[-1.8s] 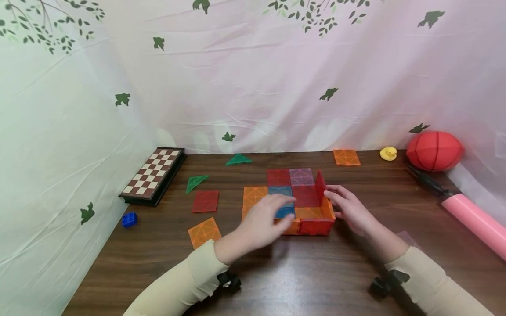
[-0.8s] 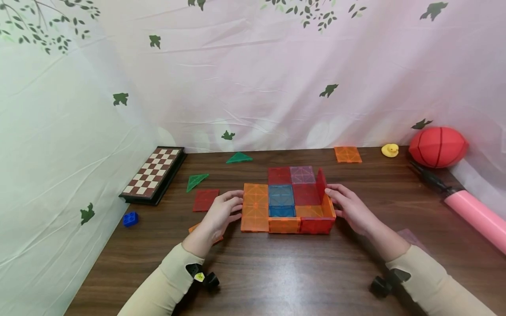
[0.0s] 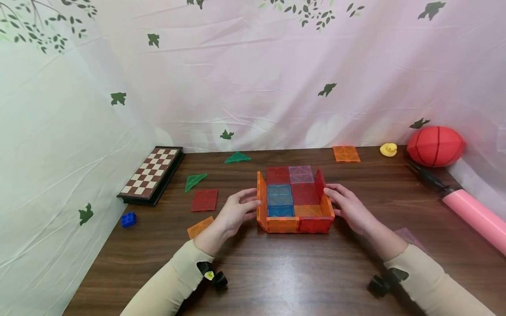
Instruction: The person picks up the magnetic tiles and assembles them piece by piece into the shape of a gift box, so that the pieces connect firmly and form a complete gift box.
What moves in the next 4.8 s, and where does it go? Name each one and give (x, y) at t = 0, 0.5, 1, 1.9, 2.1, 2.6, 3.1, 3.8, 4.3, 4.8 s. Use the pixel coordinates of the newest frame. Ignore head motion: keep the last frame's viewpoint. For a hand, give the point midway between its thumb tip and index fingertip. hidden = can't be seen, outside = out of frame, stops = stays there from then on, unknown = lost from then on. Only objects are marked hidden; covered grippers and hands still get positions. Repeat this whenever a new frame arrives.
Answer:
left hand: (262, 196) (268, 203) (270, 209) (248, 185) (243, 186) (252, 200) (253, 193) (258, 194) stops
right hand: (330, 188) (331, 185) (326, 170) (338, 192) (339, 185) (331, 168) (341, 185) (343, 193) (341, 188) (329, 190)

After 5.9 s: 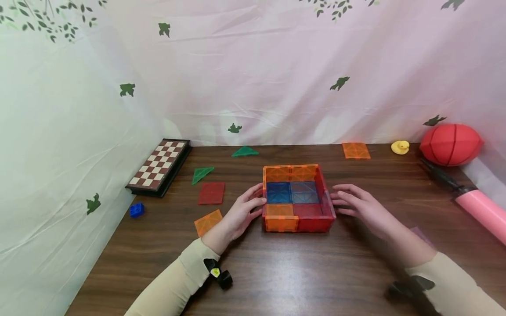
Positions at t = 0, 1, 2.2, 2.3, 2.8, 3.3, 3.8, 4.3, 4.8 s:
purple square tile: (419, 234) (411, 242) (308, 169) (299, 170) (278, 177) stops
right hand: (344, 191) (417, 242) (308, 175) (297, 175) (276, 182) (275, 181) (283, 167) (344, 141) (355, 147)

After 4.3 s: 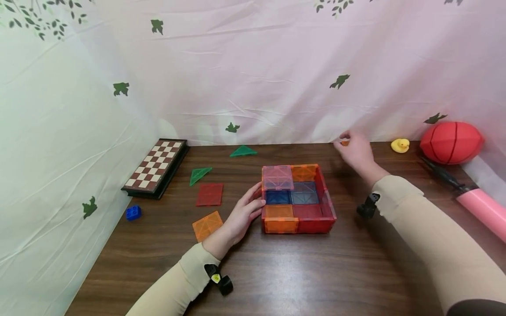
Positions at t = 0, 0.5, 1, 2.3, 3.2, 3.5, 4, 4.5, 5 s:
orange square tile: (345, 143) (350, 147) (351, 147) (311, 175) stops
red square tile: (210, 194) (210, 194) (210, 194) (210, 194) (210, 194) (210, 194) (213, 195) (217, 192) (248, 189)
left hand: (267, 192) (268, 192) (267, 192) (268, 192) (264, 194) (244, 195) (216, 195) (222, 192) (254, 192)
right hand: (343, 140) (355, 146) (356, 147) (316, 177) (315, 167) (317, 169) stops

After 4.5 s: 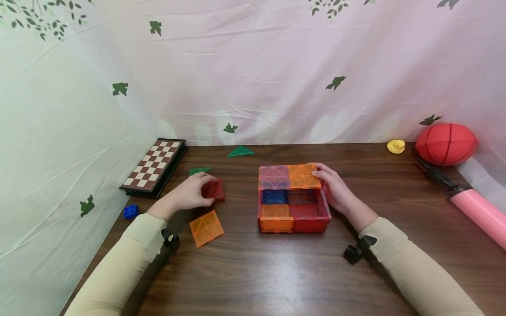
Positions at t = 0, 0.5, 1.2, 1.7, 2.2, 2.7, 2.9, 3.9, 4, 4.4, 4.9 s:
red square tile: (213, 190) (242, 186) (280, 202) (279, 200) (300, 210) stops
orange square tile: (206, 228) (206, 228) (206, 228) (206, 228) (206, 228) (213, 227) (214, 226) (311, 191) (316, 192) (321, 198) (320, 198)
left hand: (219, 192) (250, 191) (286, 208) (282, 207) (232, 214) (216, 233) (215, 232) (314, 202) (319, 202) (324, 207) (318, 201)

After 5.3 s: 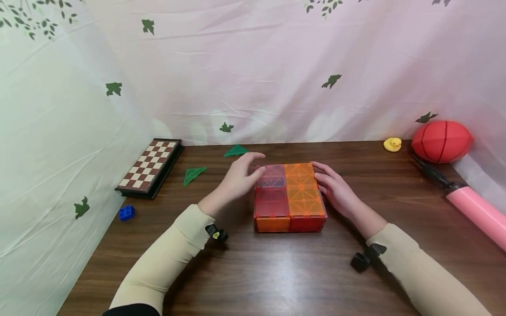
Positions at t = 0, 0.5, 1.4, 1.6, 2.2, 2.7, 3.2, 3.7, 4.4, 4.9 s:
left hand: (270, 164) (261, 170) (247, 199) (249, 212) (247, 209) (260, 196) (261, 198) (223, 178) (193, 172) (191, 171)
right hand: (318, 169) (327, 205) (330, 191) (329, 185) (328, 181) (326, 200) stops

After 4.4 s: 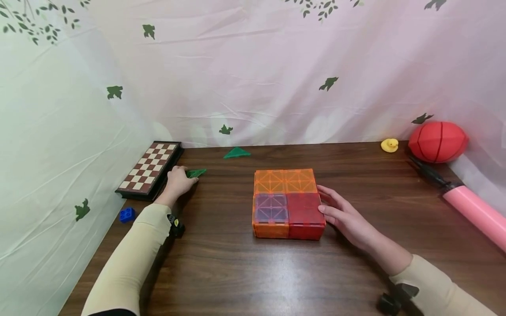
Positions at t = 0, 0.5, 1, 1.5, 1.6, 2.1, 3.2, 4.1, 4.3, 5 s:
light green triangle tile: (195, 174) (195, 173) (230, 169) (269, 184) (271, 186) stops
dark green triangle tile: (236, 153) (236, 153) (236, 153) (236, 153) (236, 153) (236, 153) (236, 153) (240, 160) (240, 160) (268, 154)
left hand: (193, 174) (191, 172) (225, 170) (265, 184) (267, 186) (269, 188) (240, 166) (239, 159) (239, 159) (265, 153)

